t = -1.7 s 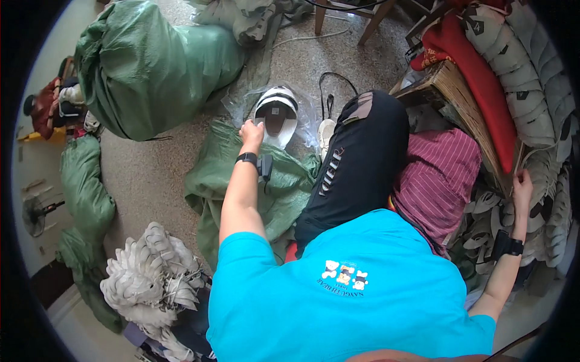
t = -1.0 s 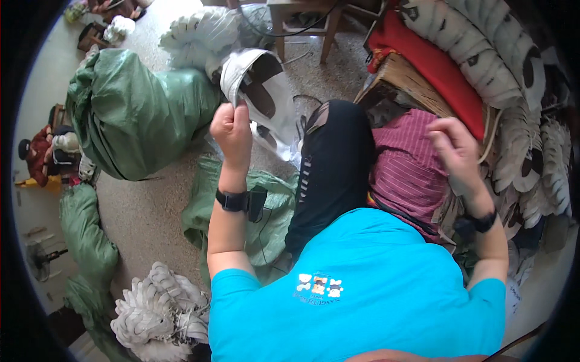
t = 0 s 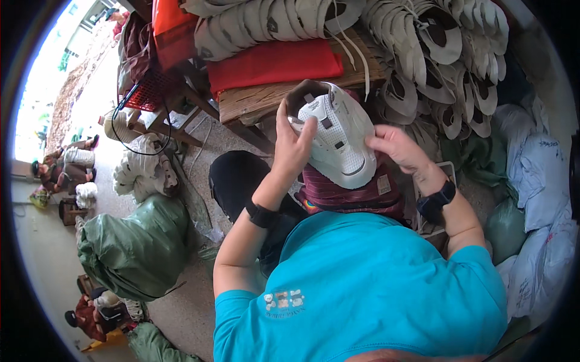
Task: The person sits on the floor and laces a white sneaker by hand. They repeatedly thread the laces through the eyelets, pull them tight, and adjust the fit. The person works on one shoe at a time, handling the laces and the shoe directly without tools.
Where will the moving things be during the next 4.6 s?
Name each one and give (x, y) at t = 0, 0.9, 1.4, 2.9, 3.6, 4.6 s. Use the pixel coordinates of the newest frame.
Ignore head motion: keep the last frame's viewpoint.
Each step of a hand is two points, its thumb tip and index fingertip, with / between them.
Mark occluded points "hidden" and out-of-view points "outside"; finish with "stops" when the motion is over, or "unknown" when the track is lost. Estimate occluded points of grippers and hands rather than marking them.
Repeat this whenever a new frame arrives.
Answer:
white sneaker upper: (333, 133) (321, 139) (318, 141) (329, 130) (332, 135) (333, 132)
white shoelace: hidden hidden (420, 172) (338, 159) (337, 144) (335, 142)
left hand: (310, 118)/(289, 100) (302, 110)/(289, 104) (298, 129)/(282, 111) (336, 158)/(338, 168) (330, 153)/(332, 142) (328, 152)/(327, 144)
right hand: (367, 143)/(359, 141) (407, 182)/(409, 179) (419, 176)/(420, 176) (347, 154)/(342, 152) (346, 142)/(349, 138) (339, 138)/(339, 134)

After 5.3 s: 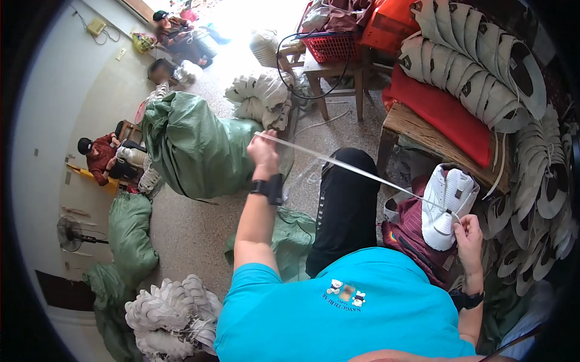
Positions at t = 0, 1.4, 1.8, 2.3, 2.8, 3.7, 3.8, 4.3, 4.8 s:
white shoelace: (362, 173) (448, 221) (453, 216) (453, 215) (450, 213) (457, 216) (457, 216) (458, 214) (459, 210)
left hand: (260, 131)/(263, 130) (434, 204)/(429, 206) (431, 203)/(430, 199) (434, 206)/(436, 201) (429, 204)/(438, 196) (448, 196)/(442, 194) (457, 190)/(449, 191) (458, 179)/(457, 182) (459, 187)/(461, 186)
right hand: (457, 225)/(460, 224) (480, 256)/(480, 252) (465, 222)/(461, 221) (463, 219)/(458, 220) (458, 218)/(454, 223) (461, 219)/(465, 203) (463, 219)/(465, 204) (464, 223)/(468, 210) (464, 209)/(467, 211)

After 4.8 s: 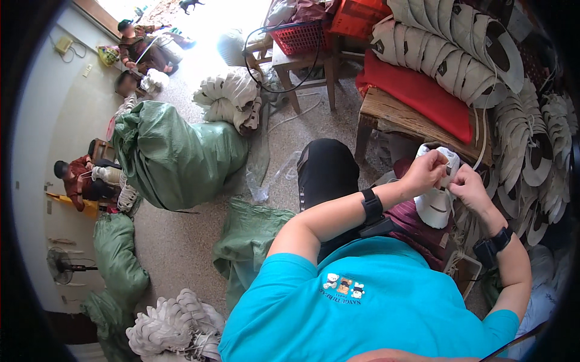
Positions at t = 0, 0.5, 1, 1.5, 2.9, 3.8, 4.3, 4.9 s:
white sneaker upper: (436, 190) (435, 194) (445, 192) (455, 190) (430, 182) stops
white shoelace: (447, 188) (448, 181) (441, 174) (443, 187) (484, 165) (431, 178) stops
left hand: (443, 166)/(445, 164) (451, 172)/(451, 173) (448, 155)/(449, 155) (443, 148)/(448, 152) (474, 109)/(482, 148) (277, 98)/(284, 99) (263, 99)/(270, 98) (377, 122)/(381, 125)
right hand: (451, 186)/(454, 188) (457, 162)/(456, 164) (449, 168)/(436, 157) (468, 147)/(456, 149) (429, 192)/(437, 183) (521, 178)/(519, 173) (545, 210)/(546, 204) (480, 197)/(477, 188)

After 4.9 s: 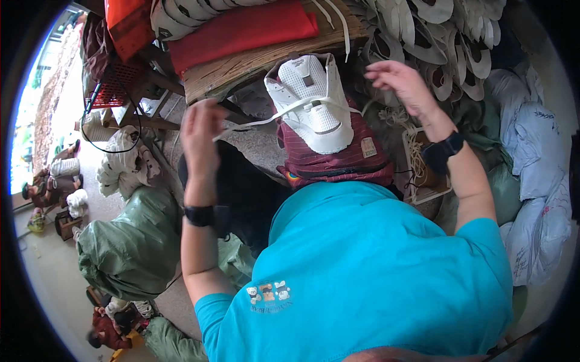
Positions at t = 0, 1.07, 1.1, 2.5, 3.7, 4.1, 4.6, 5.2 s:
white shoelace: (304, 102) (319, 101) (318, 102) (317, 99) (309, 30) (301, 67) (297, 74) (296, 69)
left hand: (204, 104)/(213, 100) (297, 109)/(285, 112) (298, 110)/(283, 112) (306, 64)/(307, 65) (295, 46)/(313, 77) (275, 45)/(294, 69) (260, 49)/(284, 67) (274, 57)/(297, 76)
right hand: (381, 72)/(371, 66) (338, 84)/(327, 79) (340, 83)/(328, 79) (315, 70)/(311, 72) unknown

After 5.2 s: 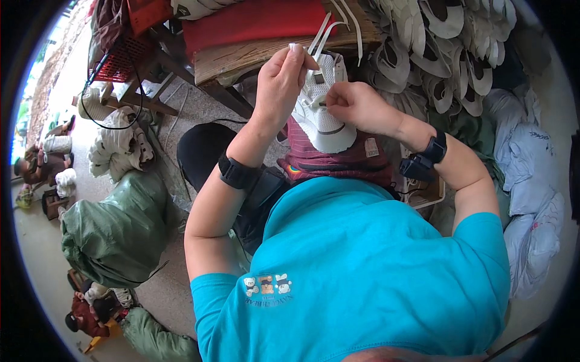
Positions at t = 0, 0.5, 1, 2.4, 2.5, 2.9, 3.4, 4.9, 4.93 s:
white shoelace: (313, 62) (310, 83) (311, 82) (290, 59) (289, 51) (303, 25) (319, 86) (321, 92) (320, 93)
left hand: (295, 45)/(314, 67) (313, 107)/(309, 100) (314, 109)/(313, 98) (269, 63)/(270, 83) (267, 39)/(268, 66) (286, 3)/(307, 40) (138, 110)/(137, 114) (291, 94)/(290, 85) (293, 93)/(290, 84)
right hand: (331, 108)/(333, 106) (339, 96)/(335, 89) (331, 91)/(333, 90) (342, 121)/(338, 114) (338, 138)/(331, 129) (324, 110)/(318, 89) (441, 7)/outside (369, 70)/(352, 54) (368, 71)/(351, 55)

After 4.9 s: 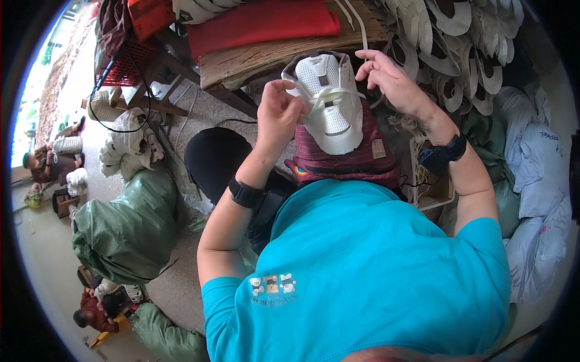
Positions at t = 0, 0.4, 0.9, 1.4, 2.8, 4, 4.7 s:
left hand: (298, 96)/(296, 87) (297, 100)/(300, 84) (300, 101)/(298, 90) (305, 90)/(296, 91) (286, 70)/(292, 64) (315, 85)/(309, 79) (313, 85)/(306, 79)
right hand: (374, 73)/(357, 56) (366, 77)/(353, 67) (355, 76)/(347, 69) (342, 85)/(333, 77) (329, 64)/(328, 60) (329, 76)/(329, 67) (326, 76)/(320, 68)

